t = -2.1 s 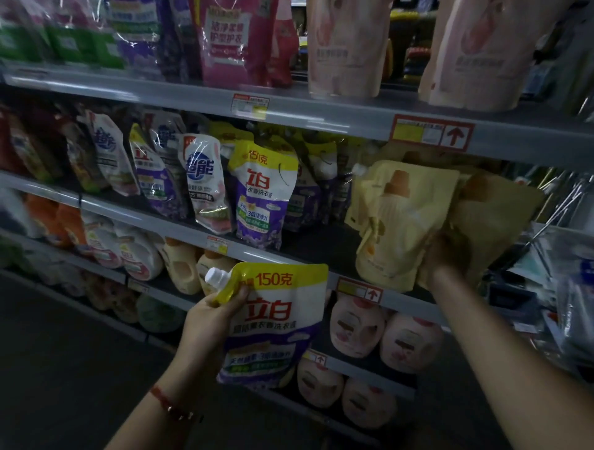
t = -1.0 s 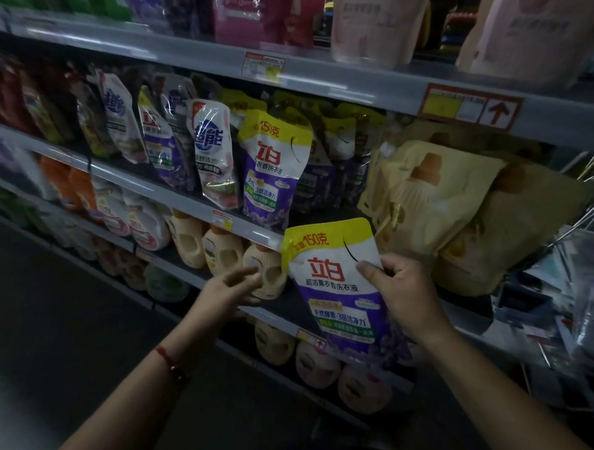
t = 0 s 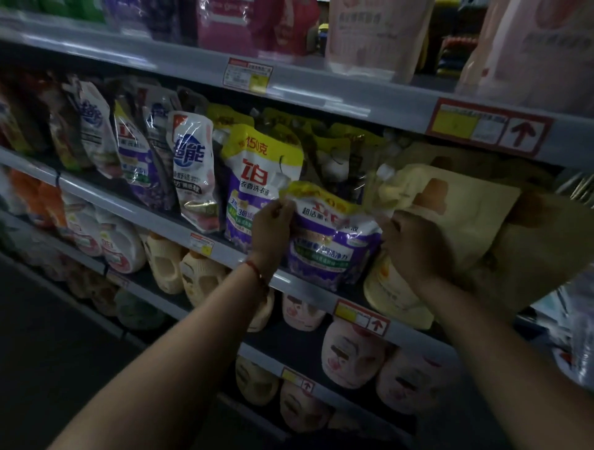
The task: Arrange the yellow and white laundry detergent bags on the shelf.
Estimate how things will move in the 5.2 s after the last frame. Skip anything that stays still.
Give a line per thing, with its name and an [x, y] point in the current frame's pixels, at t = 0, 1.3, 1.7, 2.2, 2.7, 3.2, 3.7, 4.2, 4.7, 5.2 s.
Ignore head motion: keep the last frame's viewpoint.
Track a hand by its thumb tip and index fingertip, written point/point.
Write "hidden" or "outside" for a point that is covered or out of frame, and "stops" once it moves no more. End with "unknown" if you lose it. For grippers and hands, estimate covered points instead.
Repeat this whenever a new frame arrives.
pale yellow detergent pouch: [436, 237] [435, 235] [463, 242] [452, 243] [435, 233] [423, 227] [421, 224] [421, 230] stops
pale yellow detergent pouch: [529, 251] [529, 251] [529, 251] [529, 251] [534, 244] [522, 255] [521, 258] [517, 255] stops
left hand: [293, 204]/[298, 213] [397, 307]/[389, 256] [392, 270]/[393, 257] [389, 244]/[394, 250] [382, 274]/[378, 252] [408, 295]/[427, 265] [399, 296]/[425, 263] [383, 303]/[381, 262] [332, 269]/[330, 225] [292, 214]/[285, 170]
right hand: [379, 213]/[381, 232] [440, 252]/[462, 246] [475, 256]/[469, 260] [475, 257]/[464, 260] [470, 253]/[469, 241] [466, 339]/[484, 296] [486, 337]/[528, 292] [450, 356]/[472, 306] [382, 298]/[385, 256] [370, 212]/[374, 188]

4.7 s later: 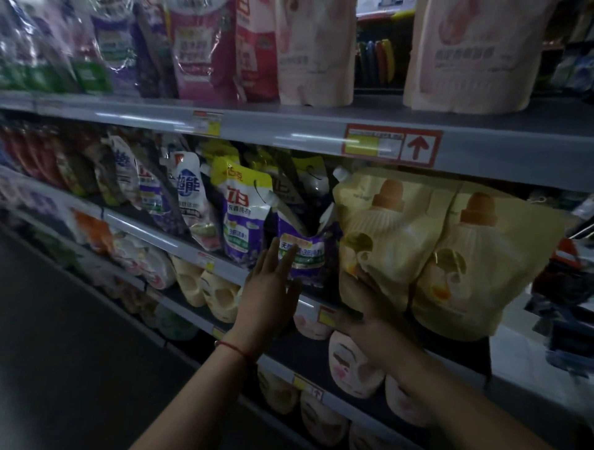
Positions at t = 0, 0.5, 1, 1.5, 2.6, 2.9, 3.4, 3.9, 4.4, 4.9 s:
purple and white Liby detergent pouch with yellow top: [306, 249] [300, 243] [294, 243] [304, 230] [306, 222] [307, 216] [311, 225] stops
white and pink Chaoneng detergent pouch: [195, 200] [195, 200] [195, 200] [195, 200] [195, 200] [195, 200] [195, 200] [195, 200] [195, 200] [178, 199]
left hand: [297, 279]/[292, 240] [257, 232]/[247, 196] [266, 212]/[264, 201] [262, 176]/[268, 188] [288, 261]/[279, 218] [280, 262]/[261, 226] [249, 277]/[244, 243] [172, 262]/[171, 231] [167, 248]/[165, 220] [160, 247]/[160, 223]
right hand: [332, 305]/[339, 266] [327, 226]/[331, 203] [325, 211]/[327, 224] [334, 178]/[336, 194] [295, 232]/[303, 191] [277, 253]/[286, 208] [262, 283]/[277, 245] [182, 269]/[206, 236] [178, 222]/[197, 208] [187, 207]/[189, 216]

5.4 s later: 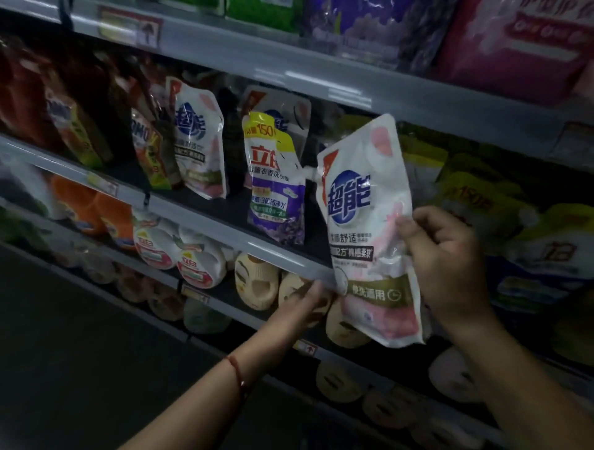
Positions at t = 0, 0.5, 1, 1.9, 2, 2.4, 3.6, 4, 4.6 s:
white and pink Chaoneng detergent pouch: [369, 232] [283, 297] [196, 375] [195, 342] [209, 333] [244, 330] [171, 270] [152, 255] [175, 249]
purple and white Liby detergent pouch with yellow top: [274, 179] [274, 179] [274, 179] [274, 179] [274, 179] [274, 179] [274, 181] [287, 184] [359, 205]
left hand: [328, 277]/[340, 286] [237, 301]/[271, 311] [191, 396]/[192, 379] [195, 345]/[217, 339] [209, 336]/[236, 338] [238, 326]/[261, 329] [165, 265]/[174, 272] [145, 247]/[154, 256] [162, 241]/[180, 249]
right hand: [401, 216]/[398, 235] [315, 289]/[305, 276] [219, 365]/[197, 371] [205, 345]/[213, 326] [216, 343]/[225, 320] [263, 325]/[265, 306] [294, 216]/[303, 210] [311, 210]/[307, 210] [302, 261]/[299, 264]

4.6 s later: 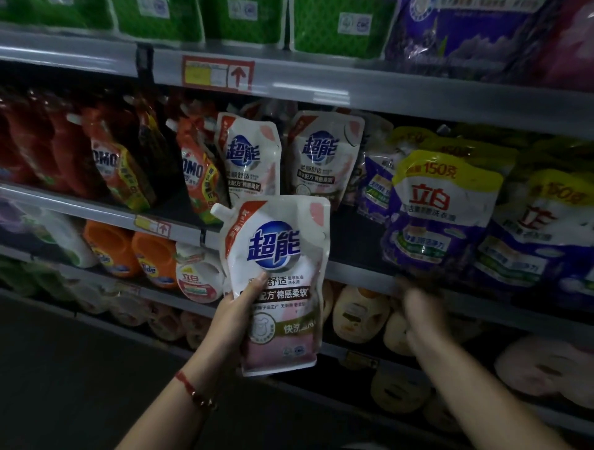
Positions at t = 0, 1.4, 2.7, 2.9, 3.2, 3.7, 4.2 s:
white and pink Chaoneng detergent pouch: [277, 283] [318, 210] [318, 178] [319, 174] [319, 180] stops
left hand: [269, 277]/[276, 282] [270, 191]/[277, 212] [317, 263]/[316, 225] [316, 259]/[318, 221] [335, 265]/[332, 232] [392, 234]/[393, 224] [385, 236]/[386, 242]
right hand: [395, 276]/[393, 280] [366, 200]/[361, 210] [304, 268]/[315, 228] [304, 256]/[319, 220] [352, 270]/[370, 242] [467, 215]/[486, 198] [485, 196]/[475, 199]

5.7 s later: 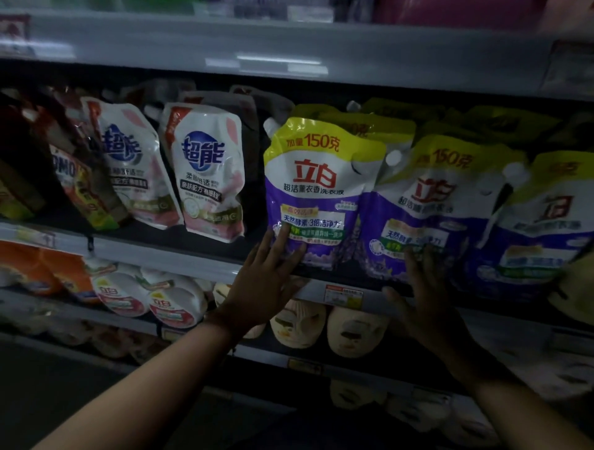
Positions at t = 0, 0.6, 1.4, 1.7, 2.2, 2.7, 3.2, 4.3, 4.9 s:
purple and white Liby detergent pouch with yellow top: [317, 193] [309, 215] stops
red-orange OMO detergent pouch: [79, 174] [79, 174] [79, 174] [79, 174] [56, 166] outside outside [6, 166] [63, 163]
left hand: [303, 281]/[300, 249] [269, 281]/[266, 245] outside/[8, 241] outside outside outside outside [2, 223]/[2, 194] [63, 276]/[75, 228]
right hand: [383, 283]/[406, 246] [321, 283]/[337, 265] [19, 284]/[62, 238] [25, 209]/[45, 194] [55, 163]/[49, 179] outside outside [38, 173]/[38, 163] [70, 259]/[80, 220]

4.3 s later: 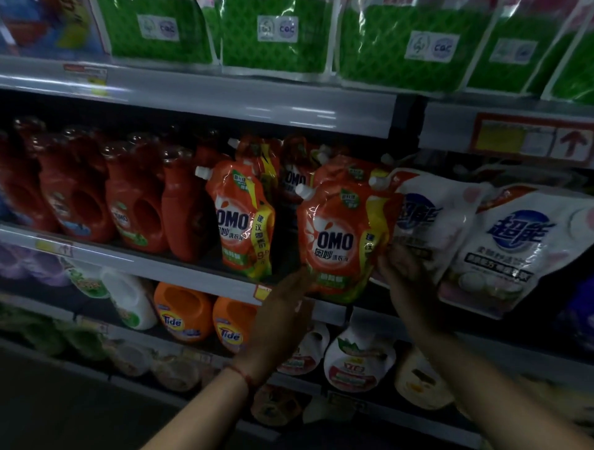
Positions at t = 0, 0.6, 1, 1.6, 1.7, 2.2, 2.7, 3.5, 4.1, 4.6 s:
red-orange OMO detergent pouch: [343, 241] [343, 229] [345, 227] [318, 219] stops
red-orange OMO detergent pouch: [241, 220] [241, 220] [241, 220] [246, 216] [246, 220] [224, 240] [227, 267] [252, 219] [254, 222] [258, 213]
left hand: [311, 297]/[321, 268] [320, 348]/[318, 292] [319, 339]/[316, 285] [226, 304]/[217, 254] [221, 304]/[210, 253] [193, 277]/[190, 256] [158, 285]/[167, 283] [196, 218]/[201, 222] [229, 290]/[224, 245] [239, 308]/[232, 255]
right hand: [381, 252]/[377, 240] [336, 331]/[339, 286] [324, 324]/[332, 277] [258, 218]/[281, 200] [254, 205]/[268, 199] [232, 204]/[225, 207] [233, 202]/[229, 205] [276, 191]/[278, 190] [234, 239]/[265, 199] [223, 304]/[242, 268]

